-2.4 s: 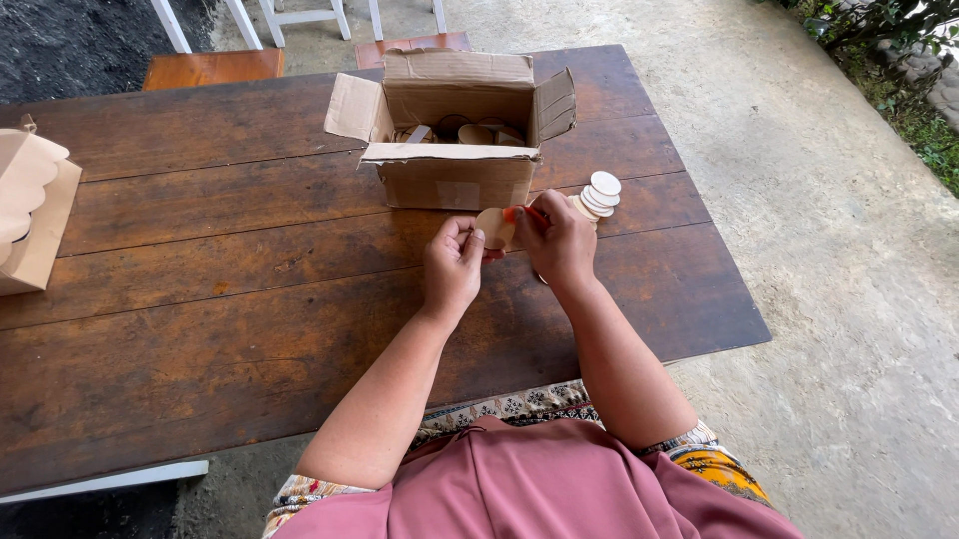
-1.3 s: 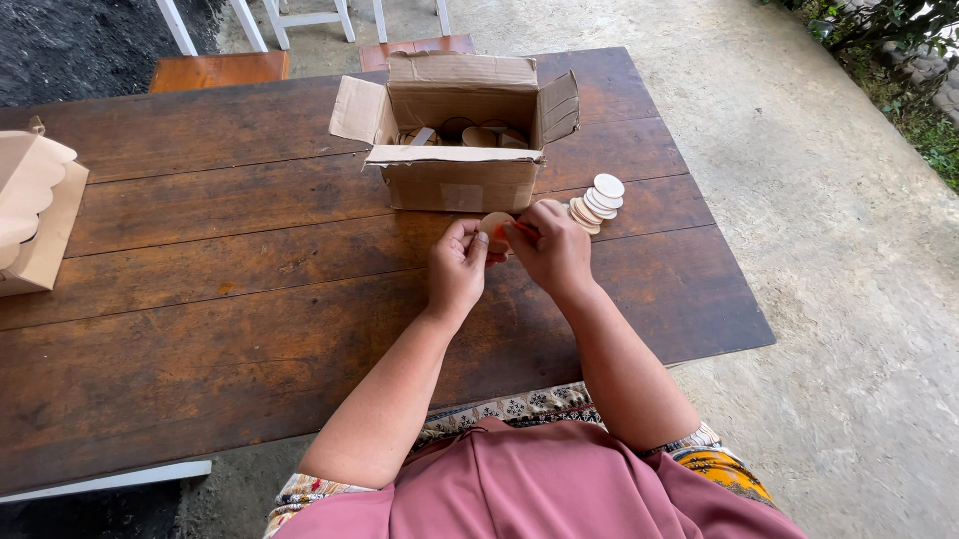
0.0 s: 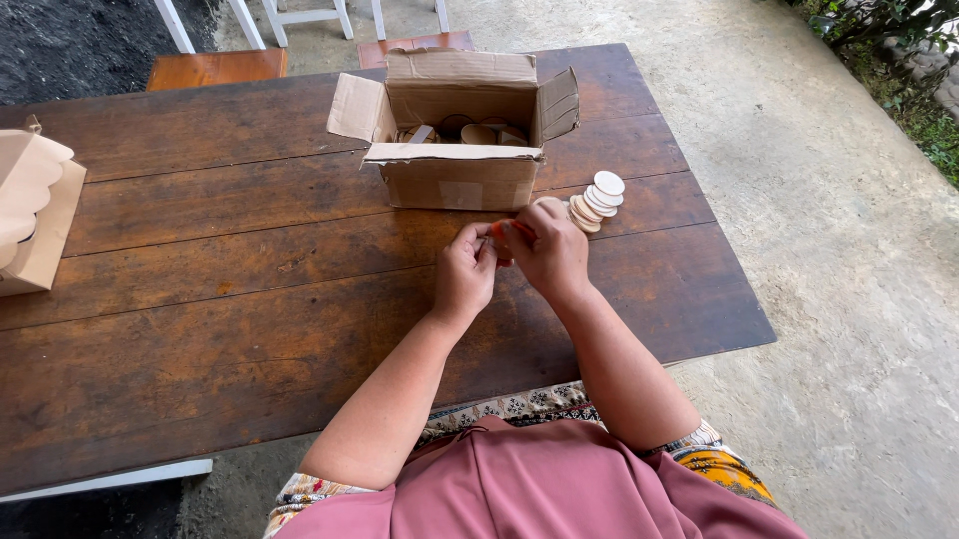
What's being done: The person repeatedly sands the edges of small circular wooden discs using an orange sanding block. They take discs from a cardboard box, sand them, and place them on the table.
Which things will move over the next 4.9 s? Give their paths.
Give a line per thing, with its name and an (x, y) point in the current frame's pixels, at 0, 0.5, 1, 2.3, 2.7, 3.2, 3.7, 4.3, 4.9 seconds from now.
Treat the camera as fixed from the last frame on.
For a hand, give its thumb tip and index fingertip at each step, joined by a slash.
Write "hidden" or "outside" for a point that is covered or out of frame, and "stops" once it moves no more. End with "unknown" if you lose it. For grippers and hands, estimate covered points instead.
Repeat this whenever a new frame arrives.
round wooden disc: (501, 240) (499, 239) (499, 238) (502, 233) (488, 224) (486, 221) (484, 222) (484, 222) (495, 228)
left hand: (495, 238)/(505, 232) (498, 240)/(508, 233) (495, 241)/(508, 233) (490, 236)/(500, 231) (476, 227)/(485, 221) (471, 229)/(478, 222) (469, 227)/(476, 221) (471, 226)/(477, 221) (483, 232)/(490, 227)

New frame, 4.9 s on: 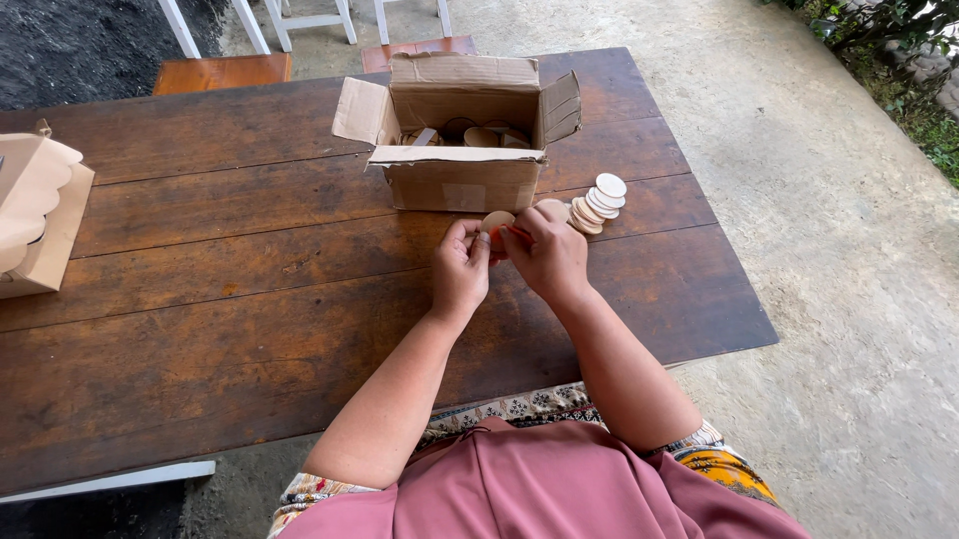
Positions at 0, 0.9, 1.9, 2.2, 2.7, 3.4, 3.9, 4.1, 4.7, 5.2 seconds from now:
orange sanding block: (506, 232) (507, 230) (521, 217) (504, 239) (516, 225) (520, 218) (521, 218) (518, 221) (522, 216) (518, 223)
right hand: (503, 232)/(518, 236) (501, 228)/(519, 232) (519, 217)/(535, 223) (500, 239)/(514, 237) (511, 223)/(528, 225) (520, 216)/(536, 222) (520, 217)/(536, 223) (516, 220)/(533, 223) (520, 214)/(538, 220) (514, 221)/(532, 227)

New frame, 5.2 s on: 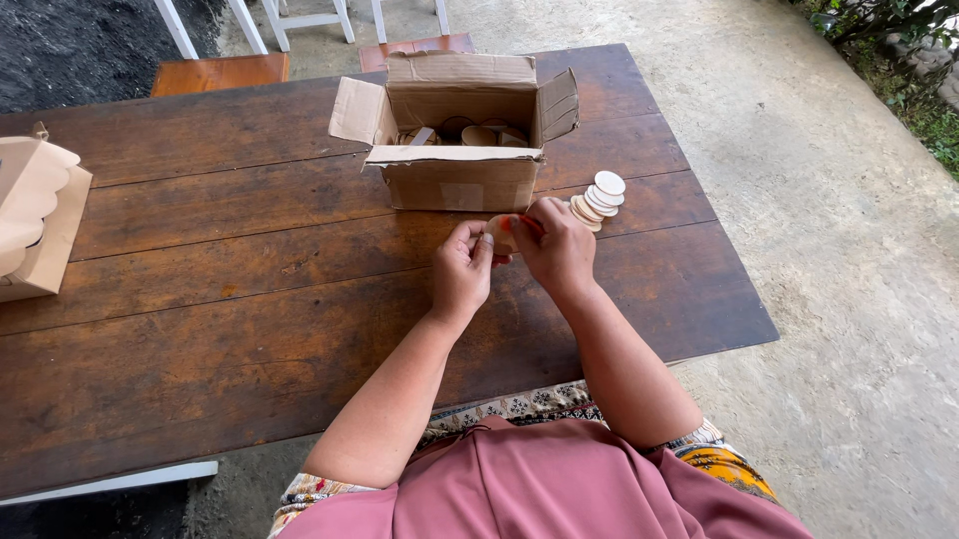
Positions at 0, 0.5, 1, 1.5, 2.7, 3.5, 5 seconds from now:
round wooden disc: (502, 234) (502, 235) (503, 240) (508, 236) (497, 230) (496, 231) (539, 265)
left hand: (491, 234)/(499, 230) (495, 237)/(506, 232) (498, 238)/(509, 234) (496, 237)/(507, 233) (481, 232)/(489, 226) (479, 233)/(488, 227) (457, 126)/(462, 133)

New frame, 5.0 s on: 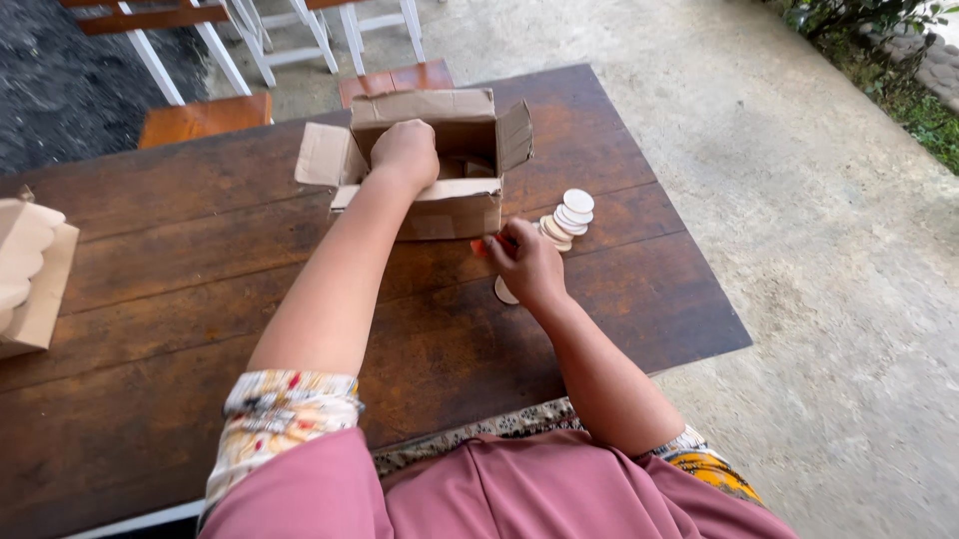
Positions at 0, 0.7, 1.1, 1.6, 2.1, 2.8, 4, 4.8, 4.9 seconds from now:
orange sanding block: (487, 244) (484, 243) (499, 230) (505, 219) (492, 235) (488, 260) (480, 258) (465, 275) (466, 275)
round wooden disc: hidden (447, 165) (448, 168) (389, 120) (435, 257) (431, 267) (439, 264) stops
left hand: (422, 156)/(427, 162) (438, 181)/(438, 166) (445, 164)/(436, 168) (374, 125)/(380, 134) (430, 259)/(430, 255) (422, 256)/(424, 261) (427, 258)/(427, 262) (434, 262)/(435, 264) (435, 262)/(436, 265)
right hand: (487, 240)/(500, 243) (484, 238)/(497, 242) (499, 226)/(517, 243) (504, 218)/(499, 228) (486, 232)/(486, 236) (482, 261)/(485, 262) (477, 261)/(480, 253) (466, 278)/(472, 269) (465, 278)/(472, 268)

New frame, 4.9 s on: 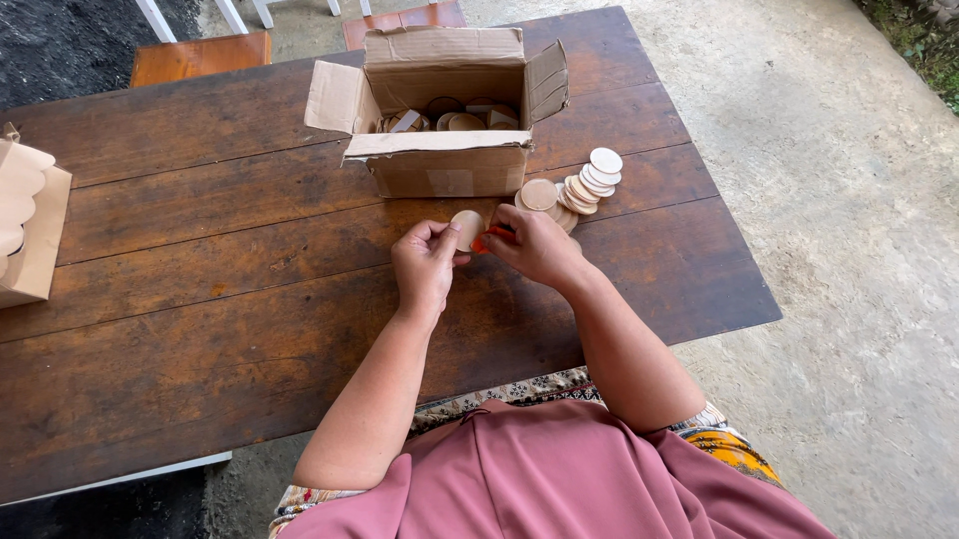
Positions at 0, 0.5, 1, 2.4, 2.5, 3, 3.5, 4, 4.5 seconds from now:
orange sanding block: (489, 240) (488, 237) (487, 240) (493, 226) (501, 219) (495, 224) (491, 232) (491, 231) (495, 222)
left hand: (455, 224)/(456, 228) (460, 225)/(461, 229) (460, 227)/(462, 229) (465, 226)/(464, 231) (466, 230)/(466, 229) (463, 230)/(468, 220) (467, 229)/(474, 216) (469, 230)/(477, 218) (477, 233)/(487, 219)
right hand: (488, 242)/(496, 232) (485, 236)/(493, 225) (483, 239)/(494, 229) (489, 226)/(502, 221) (496, 217)/(509, 213) (490, 224)/(501, 217) (483, 231)/(500, 224) (486, 233)/(501, 224) (489, 221)/(506, 215)

